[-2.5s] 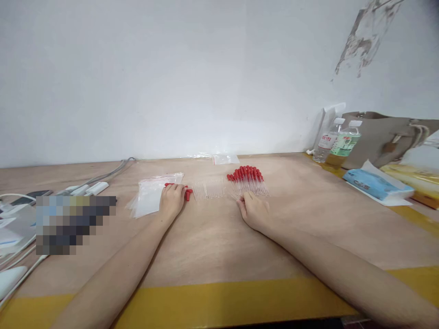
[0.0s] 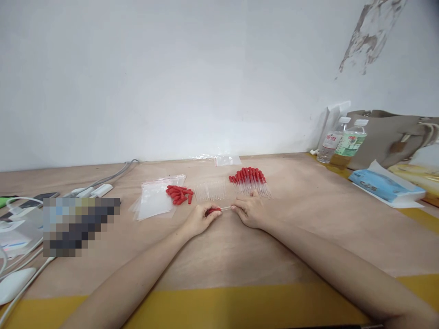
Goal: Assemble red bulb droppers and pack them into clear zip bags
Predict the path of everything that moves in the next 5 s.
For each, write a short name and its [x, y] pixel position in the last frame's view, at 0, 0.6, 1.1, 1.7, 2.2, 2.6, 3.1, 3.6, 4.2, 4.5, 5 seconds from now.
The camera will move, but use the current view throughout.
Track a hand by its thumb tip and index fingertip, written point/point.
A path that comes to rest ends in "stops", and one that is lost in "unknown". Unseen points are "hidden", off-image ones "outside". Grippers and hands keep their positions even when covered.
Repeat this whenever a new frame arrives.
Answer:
red rubber bulb: [215, 210] [216, 212] [225, 190] hidden hidden hidden hidden hidden hidden hidden hidden
clear dropper tube: [227, 208] [227, 212] [235, 195] hidden hidden hidden hidden hidden hidden hidden hidden
red rubber bulb: hidden hidden hidden hidden hidden hidden [209, 200] [211, 203] [214, 208] [214, 211] [214, 213]
clear dropper tube: hidden hidden hidden hidden hidden hidden [232, 194] [225, 202] [226, 208] [226, 209] [226, 212]
left hand: [220, 212]/[221, 213] [222, 214]/[223, 213] [198, 198]/[198, 195] [194, 197]/[192, 194] [192, 198]/[190, 195] [192, 199]/[191, 197] [210, 202]/[208, 200] [214, 205]/[216, 203] [217, 210]/[219, 210] [219, 212]/[220, 214] [220, 214]/[222, 215]
right hand: [233, 206]/[234, 210] [231, 209]/[234, 216] [239, 198]/[235, 196] [234, 184]/[236, 188] [225, 189]/[229, 190] [225, 189]/[227, 191] [239, 199]/[233, 195] [236, 206]/[232, 206] [232, 208]/[232, 211] [233, 207]/[233, 211] [230, 209]/[233, 214]

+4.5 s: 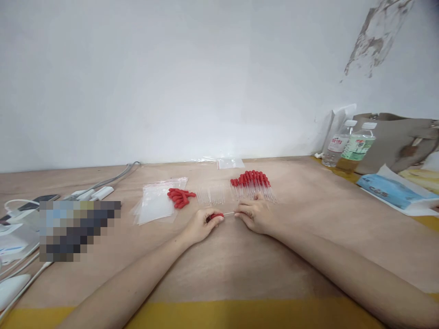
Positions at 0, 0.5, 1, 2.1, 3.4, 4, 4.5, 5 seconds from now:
red rubber bulb: [217, 216] [217, 218] [234, 182] hidden hidden hidden hidden hidden
clear dropper tube: [230, 214] [229, 217] [242, 190] hidden hidden hidden hidden hidden
red rubber bulb: hidden hidden hidden hidden [217, 211] [219, 214] [220, 219] [220, 222]
clear dropper tube: hidden hidden hidden hidden [235, 208] [232, 215] [233, 218] [231, 220]
left hand: [223, 217]/[224, 220] [224, 220]/[225, 221] [208, 207]/[209, 199] [193, 200]/[187, 198] [220, 213]/[220, 213] [224, 216]/[225, 216] [227, 221]/[227, 222] [227, 223]/[228, 223]
right hand: [237, 212]/[237, 216] [234, 214]/[237, 219] [244, 192]/[245, 199] [229, 191]/[232, 195] [243, 211]/[242, 213] [240, 217]/[238, 220] [241, 216]/[239, 219] [237, 219]/[240, 227]

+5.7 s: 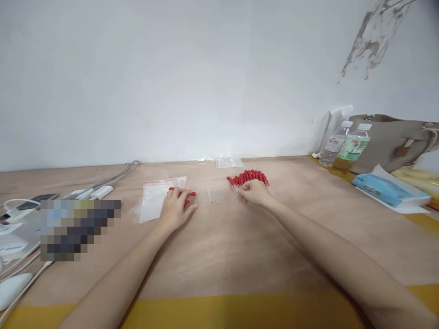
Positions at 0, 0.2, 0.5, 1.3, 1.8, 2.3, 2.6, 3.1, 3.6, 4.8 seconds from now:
red rubber bulb: hidden hidden hidden hidden [217, 209] [216, 210] [216, 211] [218, 219] [218, 223] [231, 176]
clear dropper tube: hidden hidden hidden hidden [236, 198] [230, 208] [229, 213] [231, 219] [231, 221] hidden
left hand: [196, 205]/[194, 194] [194, 207]/[190, 202] [190, 205]/[185, 202] [187, 200]/[186, 203] [217, 212]/[221, 206] [220, 214]/[222, 210] [221, 213]/[221, 214] [223, 222]/[225, 222] [225, 224]/[226, 224] [191, 204]/[188, 201]
right hand: [239, 191]/[241, 199] [232, 184]/[235, 190] [228, 186]/[234, 191] [225, 193]/[228, 197] [243, 202]/[237, 198] [241, 213]/[236, 211] [237, 218]/[236, 220] [238, 219]/[237, 223] [236, 218]/[234, 222] [234, 185]/[237, 191]

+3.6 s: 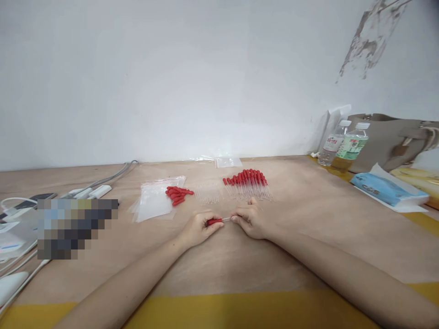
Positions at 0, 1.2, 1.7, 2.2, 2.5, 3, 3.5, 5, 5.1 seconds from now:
red rubber bulb: [215, 221] [229, 175] hidden hidden hidden hidden hidden hidden hidden
red rubber bulb: hidden hidden hidden hidden hidden hidden [216, 209] [217, 222] [217, 223]
clear dropper tube: hidden hidden hidden hidden hidden [233, 188] [229, 208] [229, 221] [228, 221]
left hand: [222, 223]/[223, 222] [188, 203]/[185, 200] [183, 201]/[184, 201] [180, 201]/[182, 200] [185, 201]/[186, 200] [183, 198]/[185, 194] [218, 212]/[219, 210] [224, 224]/[225, 226] [224, 223]/[225, 226]
right hand: [233, 217]/[231, 220] [232, 183]/[235, 190] [227, 187]/[229, 188] [226, 191]/[225, 191] [228, 190]/[229, 191] [234, 190]/[235, 192] [237, 212]/[232, 210] [235, 218]/[232, 222] [234, 219]/[234, 224]

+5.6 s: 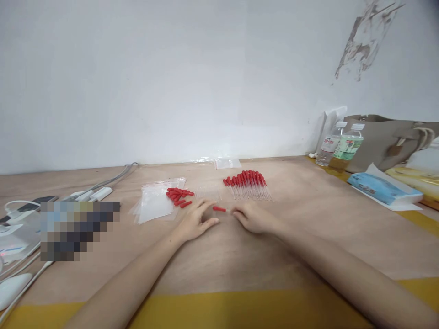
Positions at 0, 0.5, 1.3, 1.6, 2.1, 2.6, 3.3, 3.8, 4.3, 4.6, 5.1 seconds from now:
red rubber bulb: [219, 208] [226, 182] stops
clear dropper tube: [230, 211] [231, 190] stops
red rubber bulb: [186, 204] [186, 204] [200, 206] [214, 213] [215, 211] [216, 212] [216, 221] [217, 223] [217, 215] [232, 182] hidden
clear dropper tube: hidden hidden hidden hidden [228, 211] [228, 214] [230, 219] [228, 221] [227, 218] [238, 191] hidden
pile of red rubber bulbs: [179, 195] [179, 195] [179, 195] [179, 195] [179, 195] [179, 195] [179, 195] [179, 195] [179, 195] [181, 195] [187, 191]
left hand: [216, 218]/[218, 205] [187, 205]/[187, 200] [201, 209]/[201, 208] [215, 216]/[218, 209] [219, 213]/[221, 212] [220, 215]/[221, 214] [224, 223]/[226, 223] [225, 224]/[227, 225] [220, 220]/[223, 211] [178, 187]/[176, 180] [189, 185]/[191, 189]
right hand: [235, 212]/[230, 217] [231, 182]/[236, 188] [223, 191]/[225, 192] [243, 201]/[239, 200] [239, 215]/[230, 211] [237, 218]/[231, 215] [238, 218]/[231, 219] [233, 220]/[233, 227] [232, 218]/[231, 226] [241, 193]/[242, 200] [235, 184]/[238, 189]

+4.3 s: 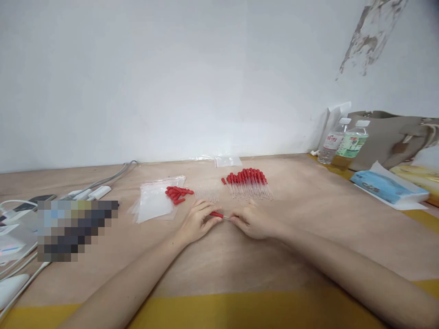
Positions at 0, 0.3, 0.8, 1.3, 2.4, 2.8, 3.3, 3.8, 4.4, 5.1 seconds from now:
red rubber bulb: [217, 215] [232, 181] hidden hidden hidden hidden hidden hidden hidden hidden
clear dropper tube: [228, 218] [239, 190] hidden hidden hidden hidden hidden hidden hidden hidden
clear dropper tube: hidden hidden hidden hidden [237, 200] [232, 206] [230, 209] [231, 214] [228, 212] [229, 216]
pile of red rubber bulbs: [178, 194] [180, 194] [187, 190] [195, 189] [192, 192] stops
stack of clear zip bags: [155, 198] [151, 199] [158, 196] [167, 194] stops
left hand: [221, 220]/[223, 210] [177, 186]/[175, 179] [189, 184]/[191, 188] [199, 182]/[200, 187] [224, 218]/[227, 212] [224, 214]/[224, 212] [223, 213]/[223, 212] [222, 217]/[226, 218] [223, 216]/[224, 212] [225, 219]/[227, 217]
right hand: [233, 218]/[231, 226] [241, 192]/[242, 199] [235, 183]/[239, 188] [224, 189]/[229, 193] [242, 202]/[242, 203] [241, 208]/[239, 210] [240, 211]/[238, 212] [240, 212]/[237, 215] [238, 211]/[235, 213] [233, 215]/[237, 220]

